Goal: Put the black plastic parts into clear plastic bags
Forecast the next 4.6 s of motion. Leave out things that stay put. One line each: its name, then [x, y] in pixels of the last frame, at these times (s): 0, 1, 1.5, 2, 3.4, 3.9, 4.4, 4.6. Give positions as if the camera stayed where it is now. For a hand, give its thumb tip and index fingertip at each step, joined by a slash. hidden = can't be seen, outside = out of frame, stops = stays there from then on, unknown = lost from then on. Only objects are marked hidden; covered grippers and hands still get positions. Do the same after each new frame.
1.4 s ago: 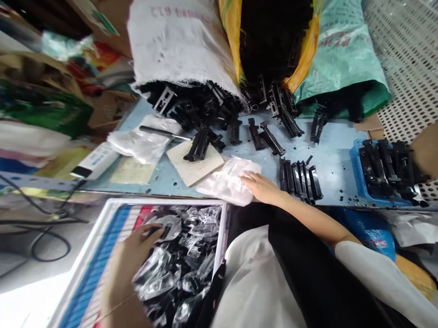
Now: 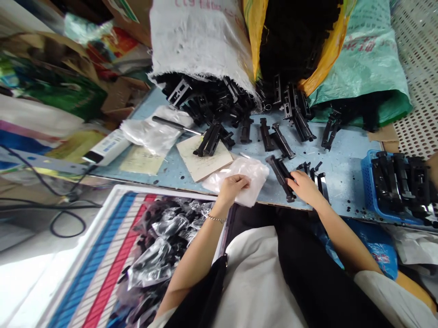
bunch of black plastic parts: [281, 178] [293, 196] [177, 236] hidden hidden hidden hidden hidden
clear plastic bag: [246, 179] [279, 186] [177, 217] hidden hidden hidden hidden hidden
bunch of black plastic parts: [306, 171] [306, 171] [308, 182] [285, 178] [261, 189] [261, 185] [255, 183] [242, 186]
clear plastic bag: hidden hidden hidden [246, 179] [254, 178] [256, 176] [253, 175] [241, 178]
left hand: [252, 177]/[249, 181] [270, 196]/[281, 177] [187, 235]/[188, 230] [198, 210]/[201, 208] [254, 202]/[267, 182] [245, 199]/[255, 185] [261, 206]/[271, 190] [257, 208]/[260, 196]
right hand: [284, 180]/[283, 182] [289, 192]/[285, 202] [307, 179]/[294, 171] [295, 178]/[289, 175] [266, 194]/[268, 198] [264, 189]/[263, 195] [260, 188]/[263, 193] [258, 195]/[256, 196]

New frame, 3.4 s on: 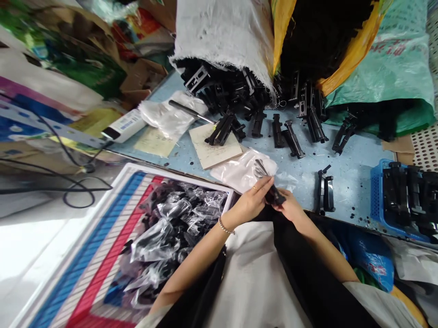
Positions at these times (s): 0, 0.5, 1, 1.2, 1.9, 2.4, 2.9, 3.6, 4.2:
bunch of black plastic parts: [268, 185] [268, 182] [261, 179] [244, 182] [149, 245] hidden hidden hidden hidden
clear plastic bag: [261, 173] [264, 172] [261, 170] [249, 172] [151, 238] hidden hidden hidden hidden
bunch of black plastic parts: [325, 192] [325, 192] [325, 192] [325, 192] [325, 192] [325, 192] [325, 192] [325, 216] [325, 193]
clear plastic bag: hidden [285, 189] [291, 188] [285, 182] [270, 191] [268, 175] [280, 173] [322, 189] [325, 185]
left hand: [259, 197]/[274, 179] [250, 193]/[262, 181] [266, 202]/[278, 186] [262, 203]/[266, 191] [182, 246]/[178, 243] [265, 174]/[262, 181] [266, 171]/[263, 170] [308, 188]/[318, 180] [315, 219]/[333, 203]
right hand: [271, 190]/[273, 195] [270, 186]/[268, 191] [266, 184]/[269, 189] [264, 190]/[261, 192] [268, 181]/[269, 178] [273, 161]/[279, 163] [305, 169]/[301, 169] [332, 215]/[322, 214] [324, 200]/[325, 200]

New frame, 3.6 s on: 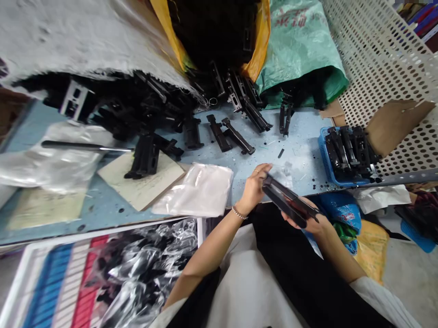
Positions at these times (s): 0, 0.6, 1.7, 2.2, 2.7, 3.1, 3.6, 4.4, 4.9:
bunch of black plastic parts: [287, 200] [281, 179] hidden hidden hidden hidden hidden hidden hidden
black plastic part: [238, 136] [238, 136] [238, 136] [238, 136] [245, 156] [254, 171] [258, 170] [266, 168] [262, 157]
black plastic part: [285, 116] [285, 116] [285, 116] [285, 116] [285, 116] [285, 116] [285, 116] [260, 152] [245, 151]
left hand: [267, 179]/[272, 168] [281, 207]/[287, 187] unknown
right hand: [291, 198]/[285, 200] [282, 186]/[285, 185] [203, 248]/[206, 245] [242, 170]/[241, 167] [248, 155]/[248, 167] [258, 148]/[260, 153] [253, 172]/[252, 179] [282, 143]/[276, 150] [253, 175]/[255, 174]

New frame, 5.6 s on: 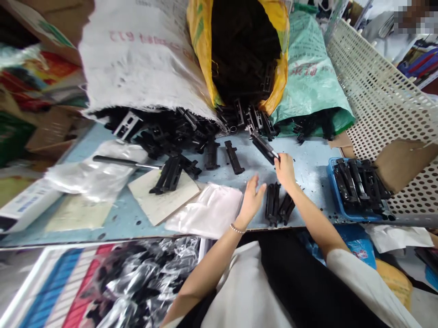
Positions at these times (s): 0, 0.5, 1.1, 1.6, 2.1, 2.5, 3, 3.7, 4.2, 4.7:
black plastic part: [265, 149] [268, 186] [255, 192] [266, 210] stops
black plastic part: [234, 158] [234, 158] [234, 158] [231, 171] [245, 182] [244, 189] [256, 205] stops
black plastic part: hidden hidden hidden hidden hidden hidden [265, 147] [259, 165] [248, 194] [238, 204]
left hand: [265, 183]/[258, 172] [270, 189]/[264, 175] [252, 188]/[250, 176] [234, 173]/[226, 163] [248, 183]/[241, 169] [246, 189]/[239, 177] [252, 178]/[249, 168] [256, 159]/[251, 156] [249, 185]/[248, 178] [247, 191]/[246, 189]
right hand: [274, 159]/[273, 157] [274, 169]/[274, 171] [251, 170]/[252, 174] [240, 182]/[240, 178] [258, 183]/[259, 185] [259, 158]/[259, 162] [278, 149]/[273, 141] [269, 169]/[264, 167] [260, 186]/[261, 193] [288, 203]/[288, 196]

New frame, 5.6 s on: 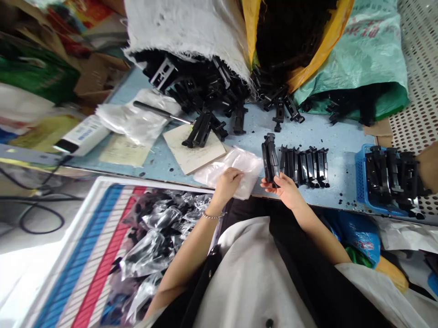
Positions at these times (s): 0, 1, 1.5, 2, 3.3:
black plastic part: [270, 160] [254, 186] hidden hidden hidden
clear plastic bag: hidden hidden [245, 176] [240, 172] [261, 161]
left hand: [243, 176]/[244, 179] [236, 182]/[246, 165] unknown
right hand: [274, 177]/[271, 177] [266, 188]/[259, 199] [252, 192]/[247, 185] [247, 180]/[247, 182] [294, 168]/[293, 160]

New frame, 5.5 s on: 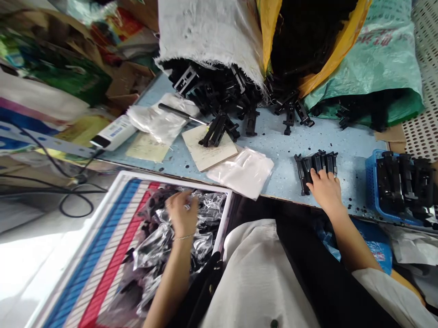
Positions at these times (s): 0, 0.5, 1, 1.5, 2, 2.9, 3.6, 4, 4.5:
bunch of black plastic parts: [304, 173] [295, 170] [276, 188] [240, 179] hidden hidden hidden hidden hidden
clear plastic bag: [246, 172] [254, 170] [260, 171] [237, 172] hidden hidden hidden hidden hidden
bunch of black plastic parts: [320, 164] [320, 164] [320, 164] [320, 164] [320, 164] [320, 164] [321, 164] [319, 162] [307, 180]
clear plastic bag: hidden hidden hidden [272, 184] [263, 181] [272, 170] [278, 180] [286, 180] [286, 180]
left hand: [201, 196]/[200, 195] [254, 173]/[253, 175] [257, 187]/[269, 174] [247, 199]/[249, 192] unknown
right hand: [309, 182]/[311, 170] [298, 182]/[294, 177] [276, 194]/[273, 198] [276, 176]/[279, 170] [271, 172]/[273, 171] [278, 169]/[282, 160] [315, 154]/[322, 143] [326, 167]/[337, 162] [316, 191]/[327, 178]

